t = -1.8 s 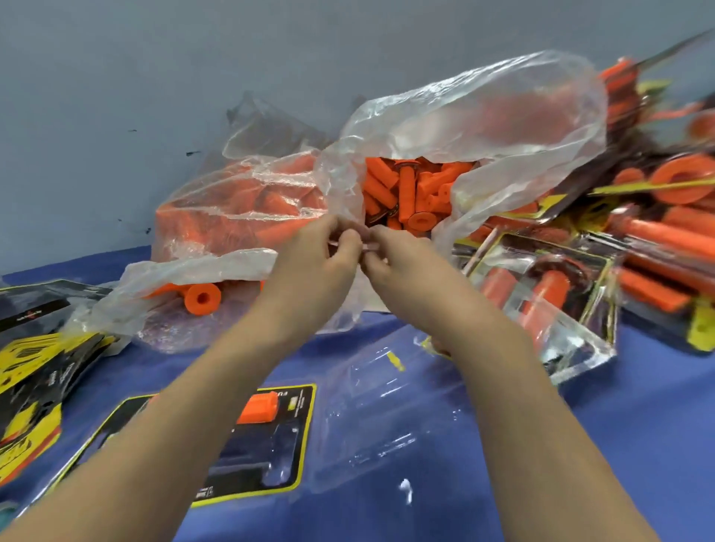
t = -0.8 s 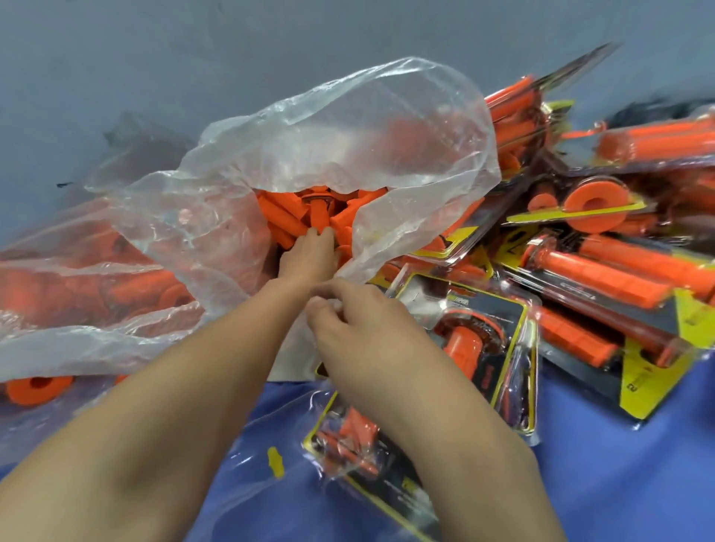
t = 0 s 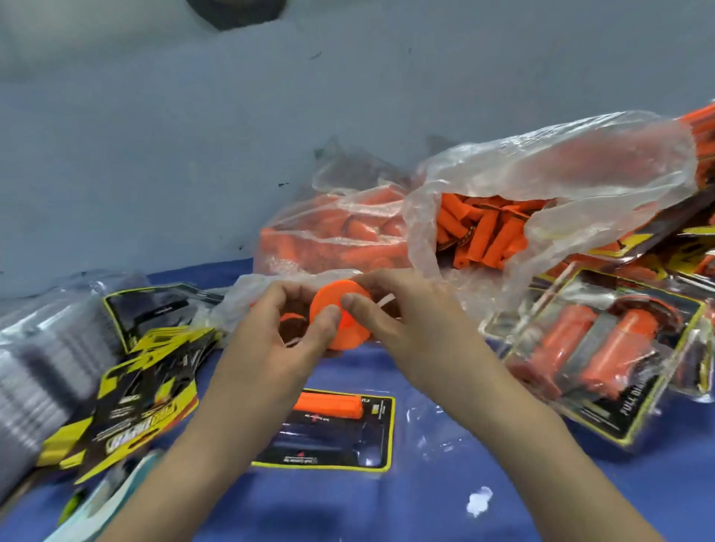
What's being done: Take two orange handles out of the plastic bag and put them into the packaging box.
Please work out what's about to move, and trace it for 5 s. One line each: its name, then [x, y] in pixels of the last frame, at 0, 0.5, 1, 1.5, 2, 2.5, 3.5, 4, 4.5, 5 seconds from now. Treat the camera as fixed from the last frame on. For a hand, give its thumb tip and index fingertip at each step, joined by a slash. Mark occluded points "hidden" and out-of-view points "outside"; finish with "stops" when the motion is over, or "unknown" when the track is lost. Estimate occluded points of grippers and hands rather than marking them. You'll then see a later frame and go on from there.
orange handle grip: [338, 314] [244, 329] [227, 347] [228, 355] [297, 397] [337, 438] [327, 448] stops
transparent plastic shell: [441, 430] [441, 430] [441, 430] [441, 430] [441, 430] [507, 398] [507, 404] stops
left hand: [337, 305]/[336, 303] [207, 347]/[234, 328] [223, 370]/[212, 331] [235, 366]/[223, 335] [282, 412]/[294, 381] [331, 447]/[338, 420] [291, 417]/[302, 396] [252, 401]/[254, 406] [251, 401]/[253, 401] [259, 406]/[253, 415]
right hand: [344, 297]/[339, 293] [263, 325]/[241, 306] [264, 328]/[240, 310] [260, 338]/[249, 324] [362, 359]/[353, 342] [394, 400]/[368, 348] [385, 399]/[364, 363] [390, 413]/[357, 373] stops

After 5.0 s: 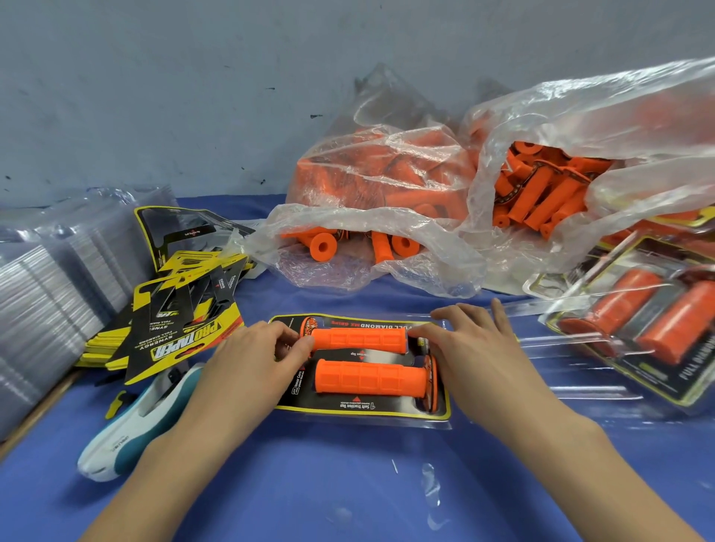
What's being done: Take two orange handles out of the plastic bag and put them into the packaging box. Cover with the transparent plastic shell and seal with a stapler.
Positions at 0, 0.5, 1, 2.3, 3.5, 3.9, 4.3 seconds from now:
orange handle grip: [373, 379] [373, 379] [388, 388] [373, 375] [375, 375] [390, 369] [391, 370]
orange handle grip: [356, 339] [356, 339] [365, 345] [343, 345] [345, 347] [367, 340] [370, 343]
black and yellow packaging card: [350, 364] [350, 364] [361, 374] [331, 375] [325, 373] [357, 367] [360, 368]
transparent plastic shell: [561, 362] [563, 363] [593, 366] [466, 269] [321, 373] [360, 367] [363, 368]
left hand: [312, 332]/[302, 340] [313, 332]/[301, 341] [249, 343]/[260, 354] [239, 353]/[245, 378] [380, 420]/[381, 403] [409, 404]/[408, 399] [395, 410]/[406, 399]
right hand: [436, 350]/[405, 311] [439, 353]/[406, 314] [439, 352]/[426, 319] [457, 378]/[457, 368] [435, 398]/[415, 397] [435, 399]/[429, 403] [438, 397]/[434, 400]

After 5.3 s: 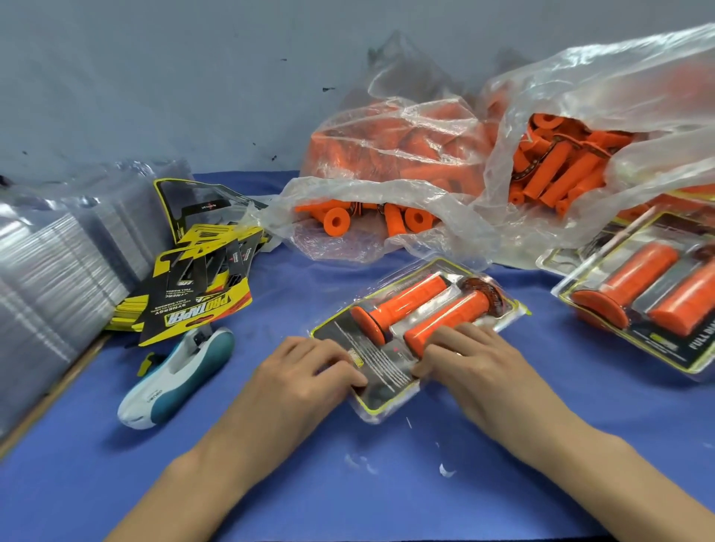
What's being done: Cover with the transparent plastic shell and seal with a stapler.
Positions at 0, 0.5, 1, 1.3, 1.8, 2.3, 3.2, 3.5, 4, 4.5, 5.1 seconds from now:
orange handle grip: [449, 320] [403, 303] [394, 296] [393, 298] [389, 297] [364, 301] [356, 308] [357, 302] [381, 308] [390, 322] [395, 327]
orange handle grip: [404, 302] [361, 309] [354, 308] [354, 311] [352, 316] [339, 324] [377, 339] [380, 333] [400, 334] [417, 348] [430, 348]
black and yellow packaging card: [411, 326] [378, 328] [375, 323] [376, 325] [375, 327] [363, 328] [377, 326] [386, 320] [410, 324] [427, 339] [433, 337]
transparent plastic shell: [411, 326] [378, 328] [375, 323] [376, 325] [375, 327] [363, 328] [377, 324] [388, 318] [414, 322] [431, 336] [436, 334]
left hand: [350, 379]/[357, 381] [343, 377]/[332, 384] [343, 388]/[363, 365] [333, 381]/[359, 365] [341, 379]/[356, 371] [354, 376]/[358, 388] [374, 350]/[370, 352] [356, 342]/[346, 353] [344, 345]/[335, 348] [350, 364]/[348, 365] [362, 364]/[366, 353]
right hand: [444, 370]/[429, 378] [440, 380]/[417, 383] [428, 387]/[391, 359] [439, 380]/[396, 360] [436, 376]/[405, 353] [398, 389]/[382, 375] [433, 364]/[436, 372] [438, 357]/[436, 358] [419, 343]/[426, 356] [389, 374]/[386, 380] [379, 374]/[390, 386]

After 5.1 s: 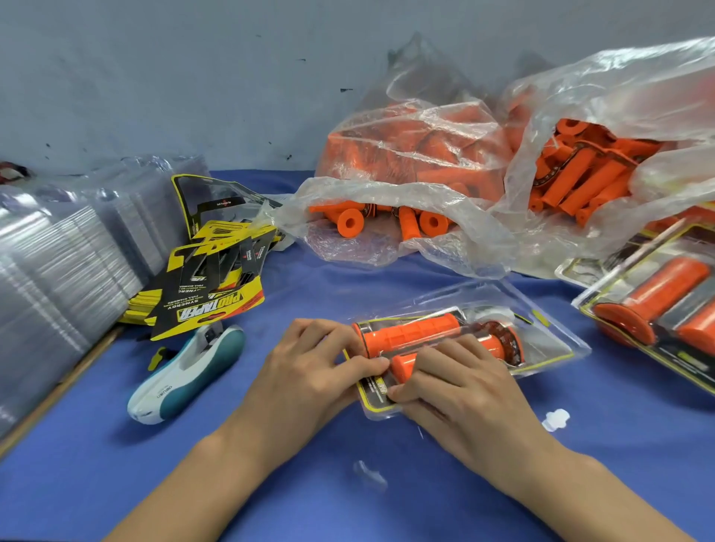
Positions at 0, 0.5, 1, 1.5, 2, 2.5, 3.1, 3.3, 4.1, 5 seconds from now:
orange handle grip: [410, 333] [407, 330] [412, 331] [403, 335] [357, 328] [370, 333] [371, 330] [378, 331] [383, 332] [382, 347]
orange handle grip: [446, 356] [449, 348] [456, 352] [449, 357] [402, 318] [409, 318] [411, 318] [416, 318] [421, 317] [395, 314]
black and yellow packaging card: [449, 345] [443, 340] [448, 341] [440, 344] [378, 320] [387, 321] [389, 320] [393, 320] [399, 320] [379, 328]
transparent plastic shell: [452, 342] [446, 338] [450, 338] [443, 342] [380, 319] [389, 321] [391, 320] [395, 320] [401, 320] [379, 328]
left hand: [374, 369]/[379, 359] [379, 369]/[383, 366] [372, 384]/[369, 381] [314, 320]/[323, 318] [329, 382]/[327, 397] [341, 350]/[336, 341] [395, 383]/[386, 383] [386, 391]/[388, 382] [399, 396]/[382, 394] [383, 374]/[373, 375]
right hand: [393, 381]/[403, 393] [396, 380]/[405, 394] [393, 400]/[399, 394] [406, 405]/[395, 411] [442, 398]/[423, 375] [435, 385]/[429, 387] [414, 383]/[420, 389] [424, 381]/[427, 390] [414, 389]/[411, 394] [413, 396]/[430, 405]

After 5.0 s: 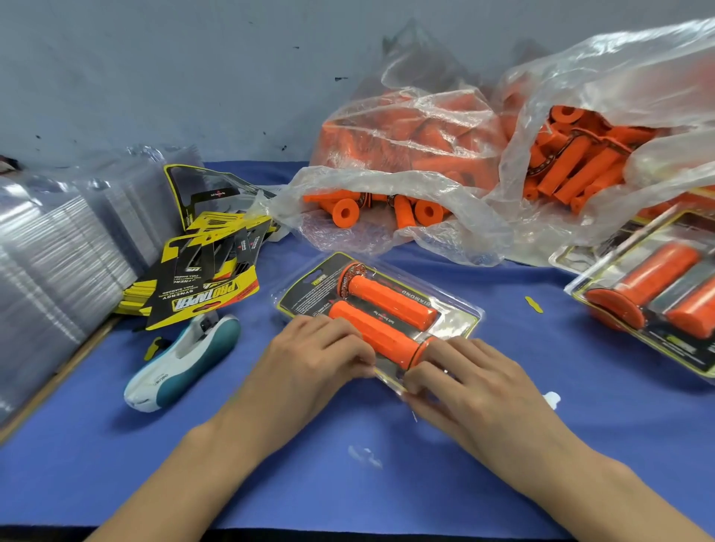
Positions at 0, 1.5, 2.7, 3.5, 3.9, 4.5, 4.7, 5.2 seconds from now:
teal and white stapler: [182, 361] [182, 361] [201, 347] [328, 427] [352, 410] [363, 418] [363, 422] [365, 428]
left hand: [377, 360]/[367, 362] [373, 358]/[367, 369] [233, 356]/[187, 338] [368, 361]/[380, 433] [388, 345]/[404, 388] [397, 355]/[412, 398] stops
right hand: [406, 380]/[423, 389] [442, 390]/[450, 346] [395, 379]/[405, 380] [396, 375]/[406, 377] [398, 378]/[409, 376] [401, 385]/[420, 378] [396, 397]/[401, 358] [400, 378]/[394, 346]

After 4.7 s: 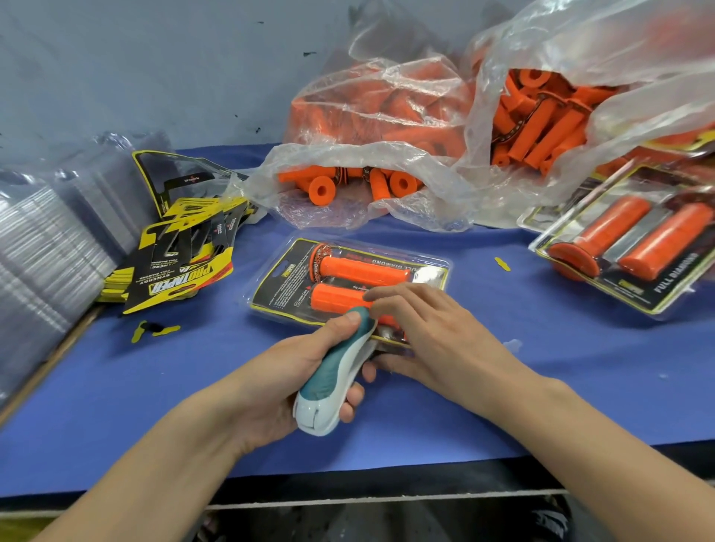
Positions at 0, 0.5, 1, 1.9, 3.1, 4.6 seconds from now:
orange handle grip: [355, 303] [360, 303] [371, 286] [363, 286] [385, 279] [358, 253]
orange handle grip: [362, 272] [363, 270] [371, 262] [356, 258] [363, 255] [327, 273]
black and yellow packaging card: [347, 287] [350, 286] [355, 275] [341, 272] [358, 272] [350, 280]
transparent plastic shell: [347, 287] [350, 286] [355, 275] [341, 272] [358, 272] [350, 280]
teal and white stapler: [335, 371] [337, 377] [202, 332] [171, 343] stops
left hand: [369, 313]/[387, 353] [370, 314]/[389, 350] [232, 343]/[184, 325] [332, 311]/[345, 305] [352, 314]/[353, 315] [337, 329]/[342, 334]
right hand: [371, 354]/[375, 319] [375, 337]/[367, 308] [455, 270]/[461, 244] [415, 301]/[402, 283] [397, 309]/[386, 286] [366, 344]/[359, 315]

